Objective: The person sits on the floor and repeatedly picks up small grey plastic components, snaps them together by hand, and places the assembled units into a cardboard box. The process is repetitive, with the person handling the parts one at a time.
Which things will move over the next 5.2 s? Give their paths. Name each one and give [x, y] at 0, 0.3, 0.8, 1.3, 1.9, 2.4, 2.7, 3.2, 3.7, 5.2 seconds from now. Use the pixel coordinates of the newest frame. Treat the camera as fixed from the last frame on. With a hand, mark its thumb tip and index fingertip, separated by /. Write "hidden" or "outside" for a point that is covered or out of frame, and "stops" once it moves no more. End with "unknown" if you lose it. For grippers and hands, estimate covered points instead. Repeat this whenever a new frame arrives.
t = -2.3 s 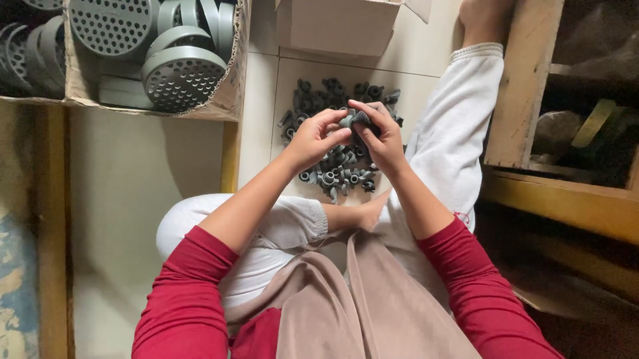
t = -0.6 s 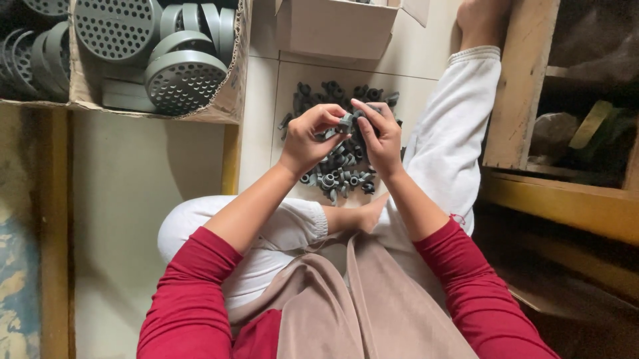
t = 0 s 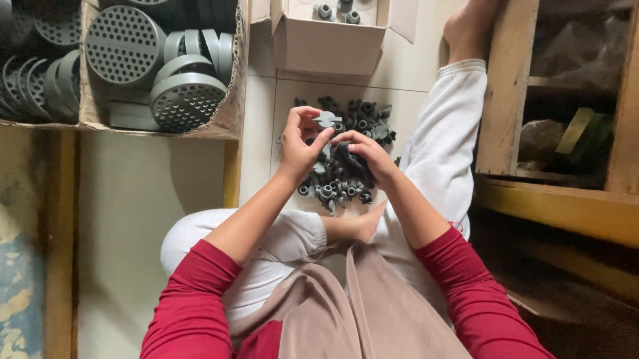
dark grey cloth: [354, 163] [357, 123] [357, 30] [354, 148] [336, 177] [338, 173] [341, 162] [343, 154] [356, 159] [362, 160]
small grey plastic part: [326, 121] [337, 82] outside hidden hidden hidden hidden hidden hidden hidden
small grey plastic part: hidden hidden hidden hidden [288, 137] [284, 139] [333, 149] [337, 147] [345, 146] [344, 145]
left hand: [331, 129]/[317, 112] [334, 97]/[333, 76] [346, 11]/outside [294, 141]/[294, 124] [278, 145]/[285, 136] [284, 153]/[283, 140] [330, 166]/[331, 139] [338, 157]/[341, 140] [353, 152]/[350, 133] [346, 152]/[351, 134]
right hand: [348, 145]/[334, 139] [355, 104]/[344, 85] [360, 10]/outside [352, 141]/[342, 124] [331, 162]/[323, 149] [332, 159]/[329, 148] [345, 142]/[334, 135] [345, 142]/[337, 124] [355, 137]/[346, 142] [355, 140]/[349, 143]

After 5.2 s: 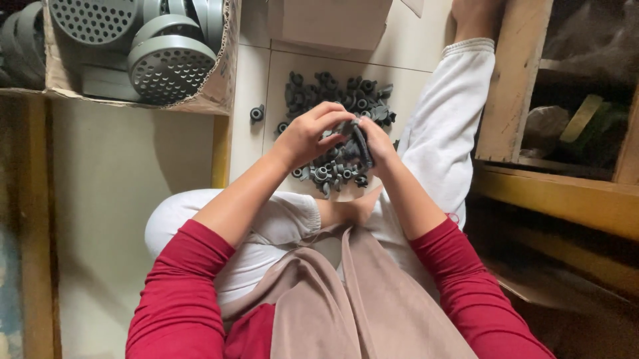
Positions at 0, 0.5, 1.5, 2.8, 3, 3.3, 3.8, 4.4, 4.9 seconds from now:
dark grey cloth: [360, 145] [355, 127] [361, 128] [359, 129] [349, 125] [348, 127] [347, 136] [356, 130] [357, 4]
small grey plastic part: [345, 128] [338, 122] [343, 119] [337, 122] [331, 124] [331, 127] [332, 131] [344, 100] outside
left hand: [347, 135]/[353, 116] [346, 136]/[340, 105] [342, 128]/[347, 109] [339, 132]/[343, 109] [330, 134]/[333, 112] [335, 137]/[333, 117] [335, 123]/[331, 136] [351, 103]/[341, 96] outside
right hand: [355, 123]/[348, 126] [356, 117]/[350, 115] [363, 112]/[354, 103] [361, 115]/[350, 102] [343, 124]/[336, 102] [342, 125]/[336, 110] [337, 135]/[337, 125] [357, 103]/[343, 106] outside

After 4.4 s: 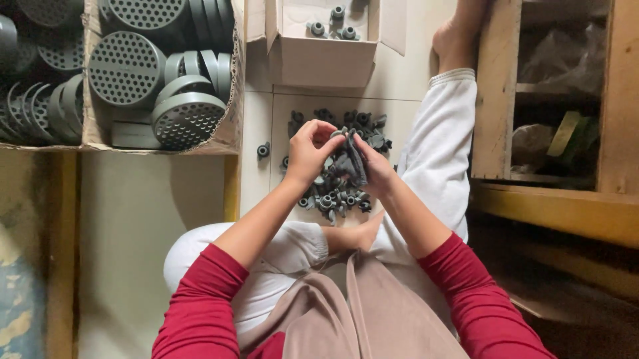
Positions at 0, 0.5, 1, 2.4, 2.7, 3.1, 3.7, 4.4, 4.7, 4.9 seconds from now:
dark grey cloth: [352, 160] [343, 52] [349, 120] [338, 158] [343, 165] [342, 173] [327, 161] [342, 161] [345, 163] [348, 170]
small grey plastic part: [338, 134] [332, 11] hidden hidden hidden hidden hidden hidden hidden hidden
small grey plastic part: [264, 151] [264, 151] hidden [323, 152] [330, 155] [334, 159] [320, 159] [335, 150] [337, 147] [336, 156]
left hand: [345, 137]/[336, 130] [323, 47]/[323, 22] [289, 150]/[287, 131] [328, 162]/[326, 143] [332, 156]/[336, 150] [340, 165]/[334, 153] [321, 146]/[322, 156] [339, 161]/[335, 145] [335, 158]/[340, 148] [338, 164]/[339, 159]
right hand: [351, 135]/[338, 139] [341, 23]/[340, 19] [352, 123]/[348, 103] [341, 145]/[328, 138] [340, 148]/[328, 148] [338, 149]/[334, 160] [319, 165]/[327, 155] [342, 150]/[337, 149] [340, 149]/[336, 152] [340, 150]/[339, 155]

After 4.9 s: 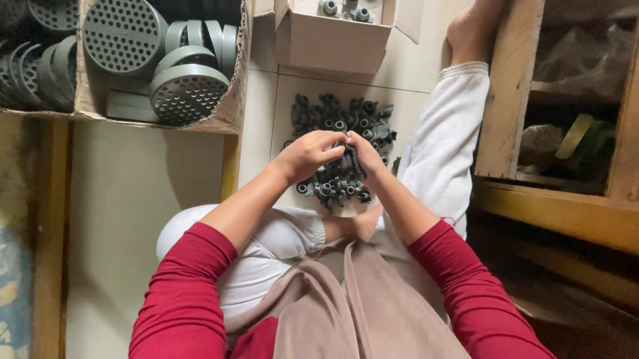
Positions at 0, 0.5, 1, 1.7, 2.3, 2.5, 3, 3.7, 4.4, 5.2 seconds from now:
dark grey cloth: [352, 160] [345, 152] [343, 142] [363, 137] [354, 138] [352, 137] [347, 136] [356, 140] [362, 139] [357, 142]
small grey plastic part: [341, 144] [335, 142] [329, 137] [336, 140] [338, 133] [334, 126] [337, 130] [343, 138] [345, 135] [337, 126]
left hand: [343, 152]/[345, 147] [334, 152]/[332, 140] [330, 139]/[330, 135] [337, 147]/[336, 130] [343, 143]/[341, 124] [339, 135]/[339, 119] [336, 142]/[336, 121] [344, 145]/[347, 131] [339, 146]/[345, 129] [339, 138]/[334, 121]
right hand: [346, 138]/[344, 143] [341, 137]/[339, 142] [336, 146]/[338, 134] [359, 129]/[358, 120] [352, 129]/[349, 129] [356, 126]/[349, 126] [344, 134]/[340, 115] [356, 123]/[349, 114] [356, 128]/[362, 123] [360, 126]/[357, 125]

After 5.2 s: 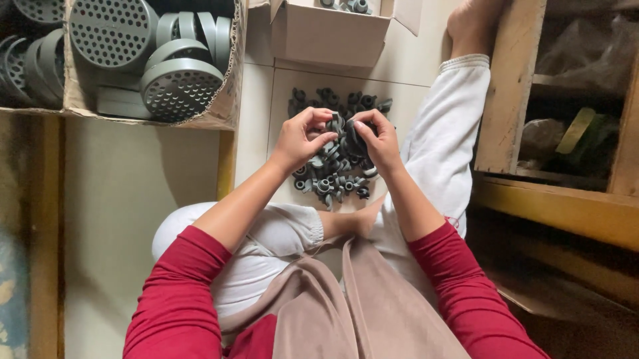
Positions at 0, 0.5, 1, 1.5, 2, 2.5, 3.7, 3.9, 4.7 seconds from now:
dark grey cloth: [354, 139] [354, 142] [351, 135] [363, 140] [367, 129] [351, 133] [395, 159] [387, 161] [386, 165]
small grey plastic part: [333, 123] [324, 116] [325, 120] [334, 123] [334, 128] [343, 101] hidden hidden hidden
left hand: [336, 134]/[330, 117] [328, 121]/[319, 100] [331, 127]/[318, 113] [330, 126]/[327, 123] [330, 122]/[332, 125] [339, 110]/[340, 97] [289, 179]/[271, 159] [292, 178]/[272, 156] [292, 166]/[275, 152]
right hand: [357, 122]/[354, 121] [345, 133]/[347, 129] [342, 129]/[349, 122] [359, 119]/[365, 122] [367, 114]/[369, 112] [352, 110]/[349, 100] [384, 156]/[390, 144] [379, 155]/[387, 150] [373, 155]/[386, 155]

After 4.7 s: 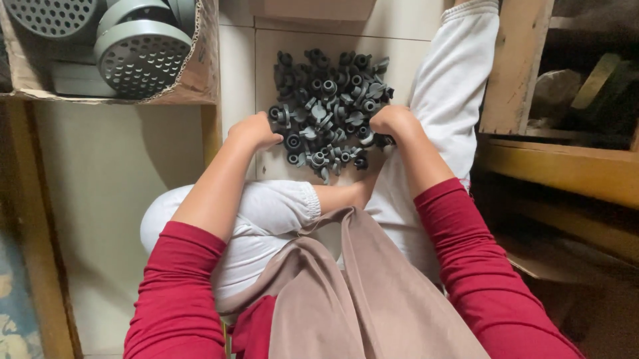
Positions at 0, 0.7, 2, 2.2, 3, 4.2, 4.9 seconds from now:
dark grey cloth: [382, 132] [392, 118] [372, 131] [366, 122] [355, 106] [358, 110] [352, 113]
small grey plastic part: hidden [285, 120] [337, 112] [332, 118] [338, 99] [326, 95] [329, 103]
left hand: [280, 139]/[261, 124] [295, 126]/[284, 117] [333, 119]/[338, 103] [328, 119]/[327, 100] [335, 102]/[333, 89] [319, 95]/[320, 83] [333, 106]/[333, 92]
right hand: [368, 121]/[382, 120] [388, 109]/[369, 103] [374, 134]/[342, 123] [369, 122]/[337, 111] [366, 91]/[361, 65] [342, 104]/[345, 96] [337, 106]/[337, 100]

